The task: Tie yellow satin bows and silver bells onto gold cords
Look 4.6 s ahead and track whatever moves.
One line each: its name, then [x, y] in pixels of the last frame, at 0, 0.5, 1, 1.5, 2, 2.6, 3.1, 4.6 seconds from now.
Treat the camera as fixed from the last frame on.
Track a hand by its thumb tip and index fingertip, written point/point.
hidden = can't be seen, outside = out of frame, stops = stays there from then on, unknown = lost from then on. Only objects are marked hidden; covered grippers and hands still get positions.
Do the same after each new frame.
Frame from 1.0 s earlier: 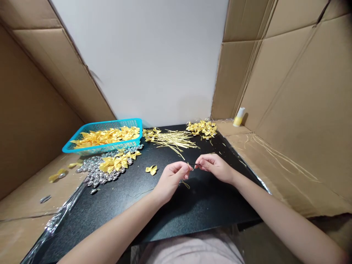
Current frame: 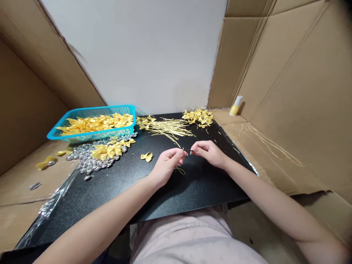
gold cord: [181, 171] [179, 171] [179, 172] [179, 172] [180, 172] [180, 172] [180, 173] [180, 80]
left hand: [184, 150]/[184, 159] [183, 150]/[186, 156] [186, 153]/[187, 162] [187, 154]/[189, 162] [186, 153]/[189, 160] [186, 153]/[187, 161] [185, 153]/[187, 161] [180, 8]/[182, 32]
right hand: [191, 148]/[191, 156] [195, 139]/[193, 148] [192, 149]/[190, 158] [192, 147]/[191, 155] [194, 141]/[196, 142] [192, 152]/[191, 156] [193, 145]/[191, 149] [179, 157]/[176, 143]

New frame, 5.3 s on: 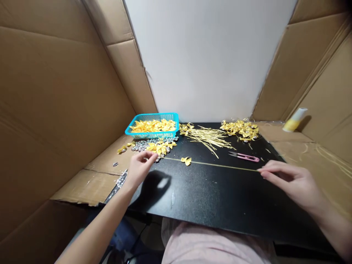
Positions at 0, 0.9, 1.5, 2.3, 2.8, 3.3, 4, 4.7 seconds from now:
gold cord: [209, 164] [241, 197] [234, 194] [231, 195] [234, 194] [230, 186] [244, 196] [247, 195]
left hand: [158, 155]/[156, 160] [214, 184]/[217, 175] [239, 179]/[237, 179] [225, 167]/[223, 171] [233, 168]/[229, 174] [241, 153]/[243, 154] [256, 144]/[259, 144] [298, 190]/[299, 167]
right hand: [259, 174]/[260, 176] [288, 189]/[293, 192] [233, 175]/[235, 178] [229, 170]/[228, 166] [234, 158]/[231, 155] [270, 192]/[249, 180] [321, 185]/[310, 182] [315, 185]/[311, 184]

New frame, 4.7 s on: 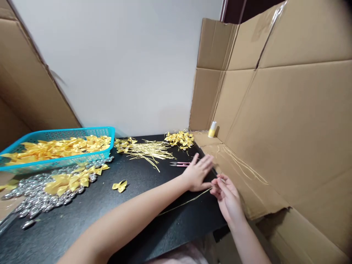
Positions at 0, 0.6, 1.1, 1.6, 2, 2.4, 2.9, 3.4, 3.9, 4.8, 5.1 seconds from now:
gold cord: [181, 205] [193, 205] [207, 204] [154, 182] [157, 185] [159, 188] [155, 189] [156, 188] [160, 187] stops
yellow satin bow: [120, 186] [120, 186] [122, 187] [147, 173] [152, 181] [152, 180] [149, 177] [148, 177] [152, 181] [154, 177] [155, 179]
left hand: [215, 183]/[215, 165] [121, 179]/[129, 173] [125, 188]/[128, 187] [147, 172]/[149, 171] [155, 184]/[155, 179] [153, 186]/[154, 181] [150, 182]/[149, 176] [150, 184]/[150, 176] [153, 183]/[149, 181] [153, 182]/[152, 184] [156, 182]/[153, 186]

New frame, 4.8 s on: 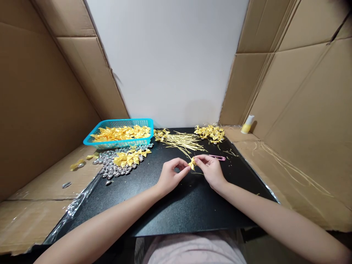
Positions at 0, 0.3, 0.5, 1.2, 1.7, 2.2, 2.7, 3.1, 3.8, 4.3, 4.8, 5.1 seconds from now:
gold cord: [197, 173] [199, 174] [199, 174] [196, 174] [190, 174] [186, 180] [227, 189] stops
left hand: [190, 168]/[188, 169] [193, 168]/[190, 172] [189, 164]/[186, 164] [189, 165]/[188, 162] [187, 163]/[186, 171] [189, 166]/[186, 170] [189, 165]/[184, 165] [190, 167]/[184, 166] [191, 168]/[182, 169] [191, 168]/[183, 169] stops
right hand: [193, 159]/[193, 159] [194, 158]/[194, 158] [194, 157]/[194, 156] [192, 162]/[190, 163] [196, 171]/[189, 172] [193, 178]/[186, 181] [189, 170]/[191, 175] [191, 171]/[193, 182] [192, 171]/[198, 182] stops

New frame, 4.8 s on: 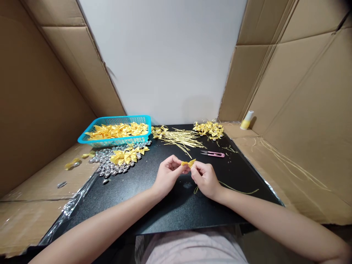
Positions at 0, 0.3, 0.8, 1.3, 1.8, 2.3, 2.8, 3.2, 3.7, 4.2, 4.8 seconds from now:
gold cord: [227, 186] [227, 185] [227, 186] [223, 185] [195, 192] [195, 193] [196, 190] [198, 189] [193, 189] stops
yellow satin bow: [189, 164] [189, 163] [189, 166] [187, 172] [184, 176] [184, 176] [184, 174] [186, 173] stops
left hand: [190, 165]/[181, 167] [190, 166]/[182, 169] [185, 171]/[186, 171] [185, 171]/[188, 166] [183, 176]/[191, 172] [182, 180]/[187, 172] [183, 177]/[186, 166] [185, 176]/[189, 166] [188, 175]/[189, 162] [188, 180]/[190, 166] [186, 177]/[187, 165]
right hand: [191, 169]/[196, 179] [190, 167]/[196, 179] [193, 171]/[193, 180] [190, 176]/[188, 184] [188, 178]/[186, 188] [187, 178]/[193, 186] [190, 177]/[191, 186] [191, 173]/[189, 180] [190, 172]/[189, 174] [190, 176]/[189, 178] [191, 175]/[188, 178]

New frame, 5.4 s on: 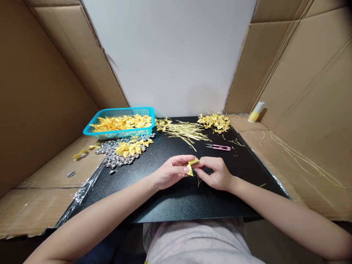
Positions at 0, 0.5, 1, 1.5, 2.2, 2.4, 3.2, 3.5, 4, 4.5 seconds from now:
right hand: [197, 169]/[194, 172] [198, 169]/[195, 172] [197, 169]/[195, 172] [197, 169]/[194, 172] [196, 170]/[195, 172] [196, 170]/[194, 173] [194, 167]/[194, 171] [195, 164]/[193, 166] [193, 164]/[192, 167] [195, 162]/[194, 161]

